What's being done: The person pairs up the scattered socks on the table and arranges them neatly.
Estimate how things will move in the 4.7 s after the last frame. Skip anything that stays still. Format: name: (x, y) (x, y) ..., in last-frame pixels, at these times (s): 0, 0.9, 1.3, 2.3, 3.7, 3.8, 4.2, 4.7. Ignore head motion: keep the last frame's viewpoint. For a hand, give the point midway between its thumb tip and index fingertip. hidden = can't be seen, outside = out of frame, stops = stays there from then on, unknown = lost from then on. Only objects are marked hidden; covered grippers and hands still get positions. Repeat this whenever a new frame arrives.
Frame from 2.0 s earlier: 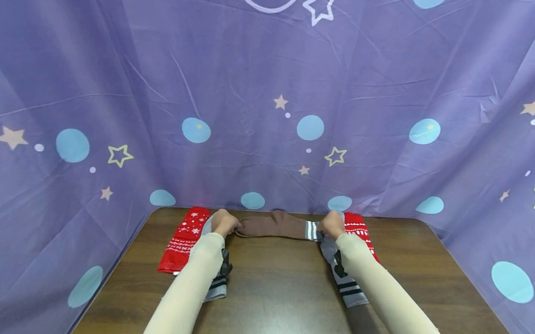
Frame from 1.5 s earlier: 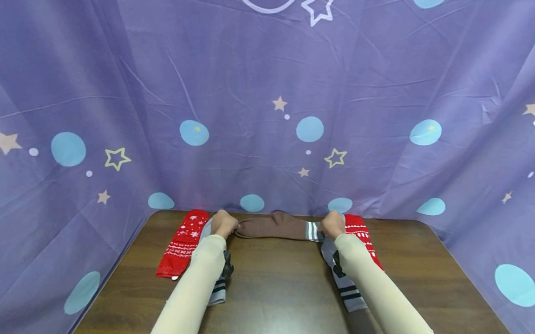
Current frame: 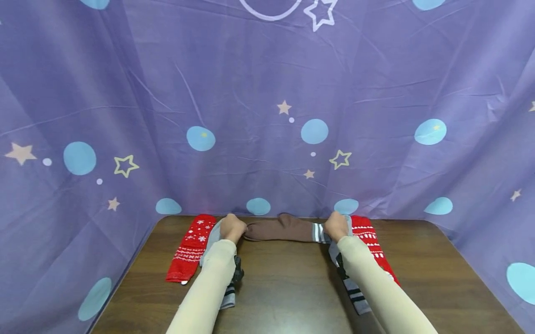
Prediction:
gray sock with black stripes: (231, 288) (231, 288) (231, 288) (231, 288) (213, 272) (212, 274) (212, 278) (215, 276)
left hand: (234, 227) (224, 221) (216, 219) (212, 217) (216, 223) (217, 222) (221, 223) (224, 218)
right hand: (324, 227) (293, 225) (264, 243) (235, 275) (230, 275) (231, 270) (235, 248) (226, 255)

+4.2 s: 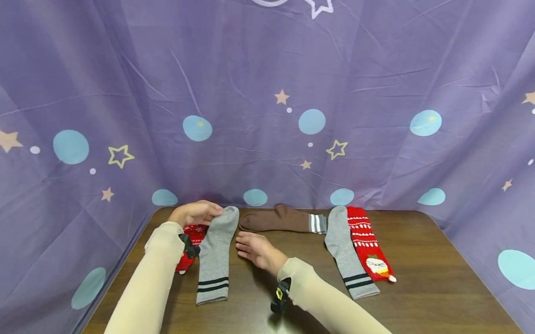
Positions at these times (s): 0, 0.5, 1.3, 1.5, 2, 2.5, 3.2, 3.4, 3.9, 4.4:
right hand: (232, 238) (223, 245) (216, 278) (218, 276) (222, 280) (230, 274) (236, 256) (238, 253) (239, 251) (242, 248)

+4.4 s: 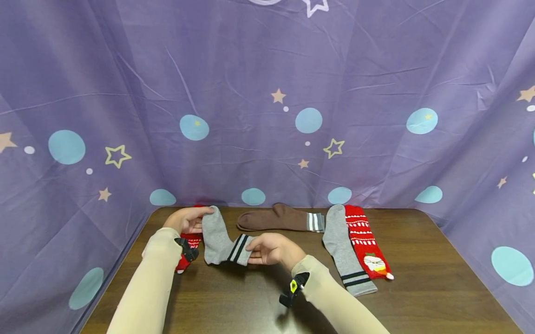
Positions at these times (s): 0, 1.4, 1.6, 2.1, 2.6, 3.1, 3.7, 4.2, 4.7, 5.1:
gray sock with black stripes: (219, 245) (236, 236) (241, 236) (254, 235) (262, 236) (265, 238) (269, 241) stops
left hand: (208, 214) (213, 210) (216, 210) (223, 211) (227, 213) (227, 217) (228, 220) (231, 221) (235, 223) (234, 225)
right hand: (239, 247) (259, 225) (264, 223) (278, 219) (289, 220) (294, 225) (298, 229) (294, 228) stops

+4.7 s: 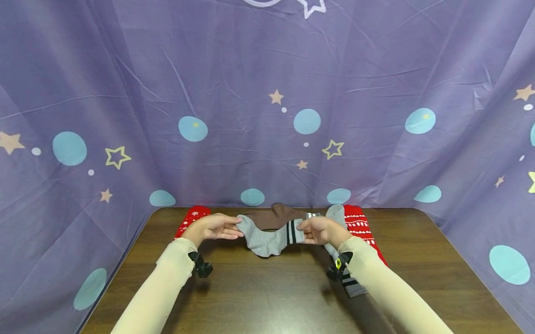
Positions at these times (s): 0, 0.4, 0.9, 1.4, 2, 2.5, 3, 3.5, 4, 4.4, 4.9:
left hand: (234, 223) (233, 225) (232, 226) (229, 228) (231, 230) (227, 229) (225, 232) stops
right hand: (291, 228) (292, 230) (293, 232) (297, 236) (302, 237) (303, 236) (304, 236) (305, 235) (304, 237) stops

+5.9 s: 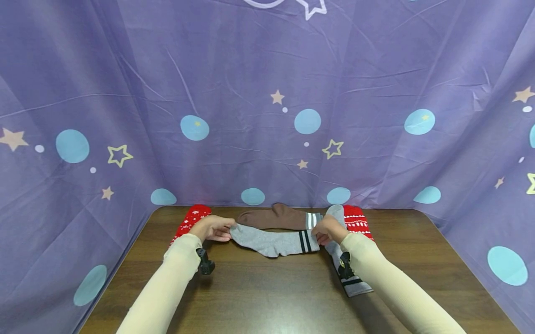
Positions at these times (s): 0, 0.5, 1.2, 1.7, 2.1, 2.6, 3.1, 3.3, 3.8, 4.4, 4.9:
left hand: (228, 229) (229, 234) (228, 235) (228, 235) (226, 235) (227, 234) (227, 228) (232, 224) (264, 216) (304, 235) (317, 246)
right hand: (308, 235) (311, 237) (310, 238) (309, 238) (309, 238) (309, 237) (311, 231) (314, 227) (328, 220) (340, 228) (343, 233)

